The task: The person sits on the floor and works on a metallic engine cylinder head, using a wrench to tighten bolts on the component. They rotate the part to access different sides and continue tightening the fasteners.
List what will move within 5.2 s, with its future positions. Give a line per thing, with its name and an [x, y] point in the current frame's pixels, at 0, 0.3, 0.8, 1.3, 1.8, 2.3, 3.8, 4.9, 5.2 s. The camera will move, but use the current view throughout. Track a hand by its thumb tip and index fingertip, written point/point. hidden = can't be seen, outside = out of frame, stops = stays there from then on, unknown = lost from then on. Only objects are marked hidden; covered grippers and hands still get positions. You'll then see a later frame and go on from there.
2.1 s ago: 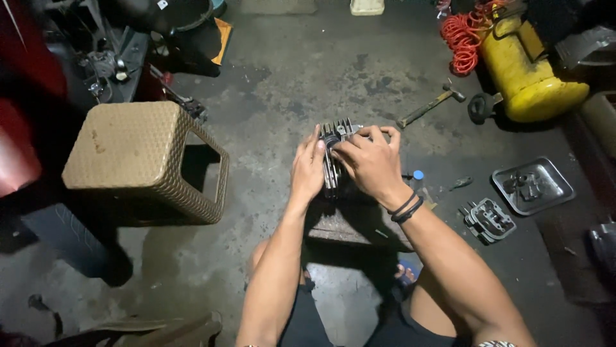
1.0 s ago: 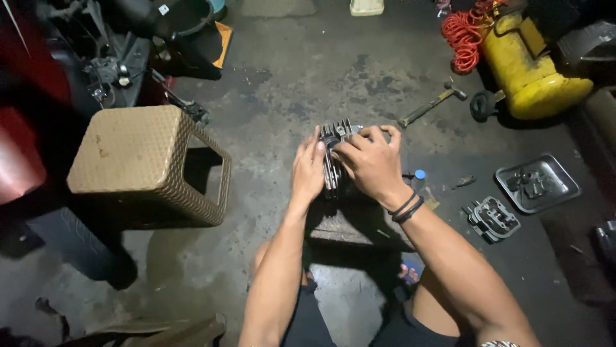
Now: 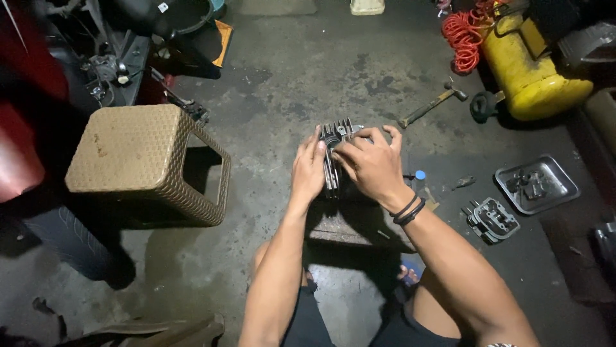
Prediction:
left hand: [323, 145]/[320, 127] [325, 146]/[323, 130] [325, 146]/[322, 130] [325, 147]/[322, 130] [325, 147]/[321, 130] [324, 145]/[322, 129] [323, 147]/[320, 130] [341, 169]/[310, 145] [359, 179]/[316, 142]
right hand: [337, 153]/[339, 150] [338, 149]/[341, 144] [329, 151]/[333, 148] [331, 152]/[334, 149] [333, 153]/[336, 149] [331, 153]/[334, 150] [362, 137]/[362, 134] [366, 146]/[362, 141] [360, 146]/[359, 140]

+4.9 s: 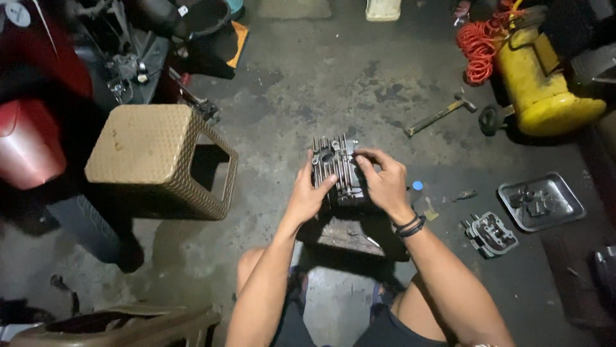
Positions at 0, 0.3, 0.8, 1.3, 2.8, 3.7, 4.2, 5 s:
left hand: [336, 178]/[309, 152] [352, 189]/[315, 151] [347, 200]/[315, 155] stops
right hand: [361, 158]/[357, 153] [355, 158]/[354, 152] [349, 155]/[349, 150] [328, 167]/[326, 160] stops

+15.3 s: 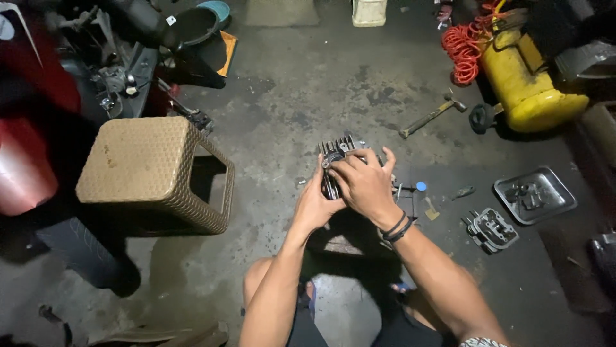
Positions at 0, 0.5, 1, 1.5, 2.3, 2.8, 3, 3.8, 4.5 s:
right hand: [333, 170]/[333, 166] [333, 171]/[333, 167] [333, 170]/[332, 167] [354, 164]/[355, 159] [336, 166]/[336, 163] [339, 165]/[340, 161] [338, 167]/[337, 163] [336, 170]/[336, 165] [335, 173]/[336, 169]

